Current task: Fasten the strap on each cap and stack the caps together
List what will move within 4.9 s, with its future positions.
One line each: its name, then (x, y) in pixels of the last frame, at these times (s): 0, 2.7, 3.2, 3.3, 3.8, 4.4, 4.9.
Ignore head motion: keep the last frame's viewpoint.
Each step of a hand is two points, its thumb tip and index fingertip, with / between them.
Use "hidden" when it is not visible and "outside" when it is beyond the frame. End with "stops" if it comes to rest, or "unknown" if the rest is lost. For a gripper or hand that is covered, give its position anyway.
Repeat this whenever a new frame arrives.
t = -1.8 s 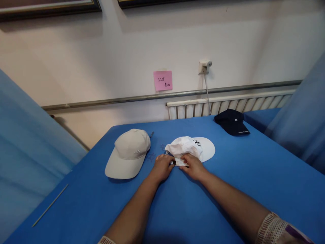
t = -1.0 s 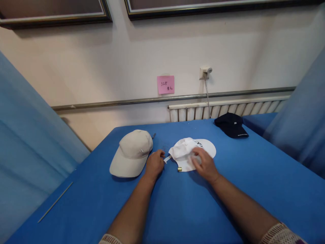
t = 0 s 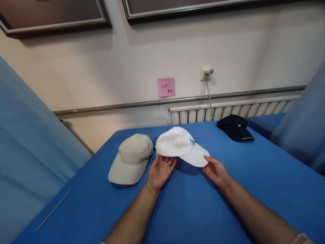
white CK baseball cap: (180, 146) (130, 153) stops
navy baseball cap: (235, 127) hidden (210, 132) (199, 145) (200, 159) (202, 154) (203, 154)
left hand: (160, 153)/(166, 152) (191, 169)/(194, 169) (180, 157)/(184, 157) (174, 155)/(182, 157) (180, 161)/(181, 157) (179, 163)/(177, 157) (188, 172)/(186, 170)

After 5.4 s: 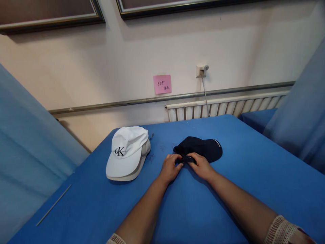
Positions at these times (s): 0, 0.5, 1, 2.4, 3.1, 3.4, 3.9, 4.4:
navy baseball cap: (198, 148) (197, 149) (198, 149) (196, 150) (188, 154) (181, 156) (180, 146) (183, 146)
left hand: (183, 165)/(184, 159) (181, 164)/(183, 159) (187, 166)/(188, 164) (159, 152)/(162, 152) (170, 153)/(175, 150) (161, 151)/(170, 149) (151, 150)/(162, 145) (157, 149)/(167, 145)
right hand: (189, 161)/(185, 158) (186, 165)/(184, 160) (187, 167)/(186, 164) (186, 165)/(185, 164) (198, 155)/(196, 151) (204, 146)/(203, 149) (201, 151)/(199, 149) (203, 153)/(201, 148)

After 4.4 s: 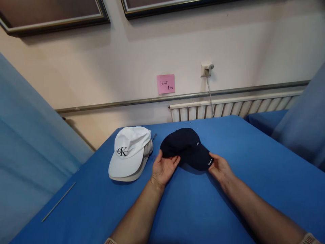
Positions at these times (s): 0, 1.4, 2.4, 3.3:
navy baseball cap: (186, 147) (132, 142) (129, 143) (128, 143)
left hand: (159, 150)/(169, 146) (116, 156)/(115, 155) (111, 158)/(109, 155) (190, 163)/(188, 164)
right hand: (207, 155)/(204, 150) (195, 163)/(194, 162) (194, 164)/(193, 164) (194, 160)/(195, 159)

